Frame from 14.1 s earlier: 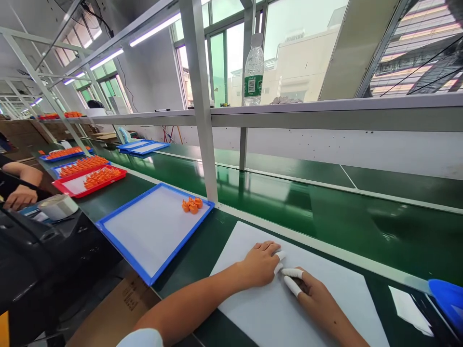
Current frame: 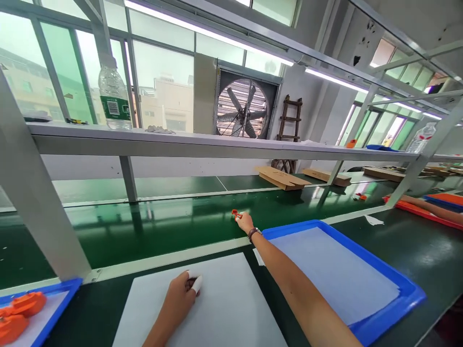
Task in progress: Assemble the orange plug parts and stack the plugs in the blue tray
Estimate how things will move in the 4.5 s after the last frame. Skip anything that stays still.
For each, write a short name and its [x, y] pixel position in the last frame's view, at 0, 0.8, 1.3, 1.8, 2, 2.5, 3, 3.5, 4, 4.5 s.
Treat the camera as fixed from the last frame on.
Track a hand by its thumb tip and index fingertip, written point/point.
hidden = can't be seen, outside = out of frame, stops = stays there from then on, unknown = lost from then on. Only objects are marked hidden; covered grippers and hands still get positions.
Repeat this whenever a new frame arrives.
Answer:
orange plug: [235, 223] [190, 305] [199, 311] [192, 307] [191, 307] [196, 306] [197, 313] [198, 311] [196, 316] [196, 317]
left hand: [198, 282]/[201, 282] [187, 323]/[193, 298] [202, 328]/[206, 304] [189, 313]/[189, 294] [188, 310]/[188, 291] [191, 321]/[194, 292] [193, 322]/[195, 303] [193, 325]/[199, 303] [193, 328]/[196, 300] [192, 329]/[197, 301]

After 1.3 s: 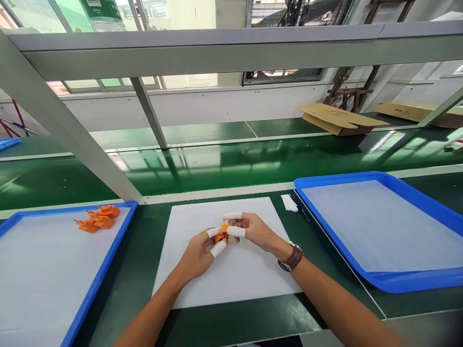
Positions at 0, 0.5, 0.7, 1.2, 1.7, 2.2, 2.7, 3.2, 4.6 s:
left hand: [224, 244]/[228, 230] [214, 233]/[214, 221] [213, 231]/[213, 219] [216, 238]/[217, 220] [218, 239]/[219, 228] [218, 241]/[222, 228] [218, 243]/[220, 226] stops
right hand: [227, 229]/[223, 221] [222, 238]/[218, 228] [222, 237]/[219, 228] [225, 233]/[224, 223] [227, 238]/[220, 232] [227, 236]/[224, 229] [227, 237]/[221, 232] [226, 240]/[219, 234] [231, 229]/[224, 226]

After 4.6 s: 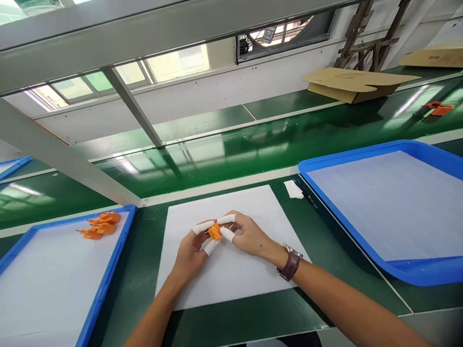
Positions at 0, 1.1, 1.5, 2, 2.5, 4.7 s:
orange plug: [215, 231] [218, 235] [212, 234] [213, 230] [160, 217] [79, 239]
left hand: [215, 242]/[214, 225] [212, 241]/[215, 239] [214, 240]/[214, 224] [215, 238]/[215, 222] [165, 222]/[155, 211] [206, 220]/[222, 206]
right hand: [224, 228]/[217, 226] [219, 236]/[216, 233] [220, 226]/[219, 232] [221, 230]/[218, 225] [222, 231]/[219, 228] [224, 239]/[221, 233]

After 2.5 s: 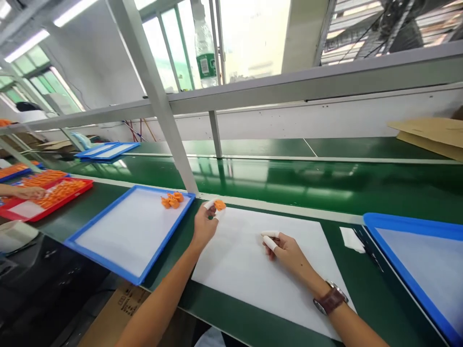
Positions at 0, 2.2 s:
orange plug: [219, 205] [165, 199]
left hand: [223, 210]/[217, 200] [255, 222]/[272, 217]

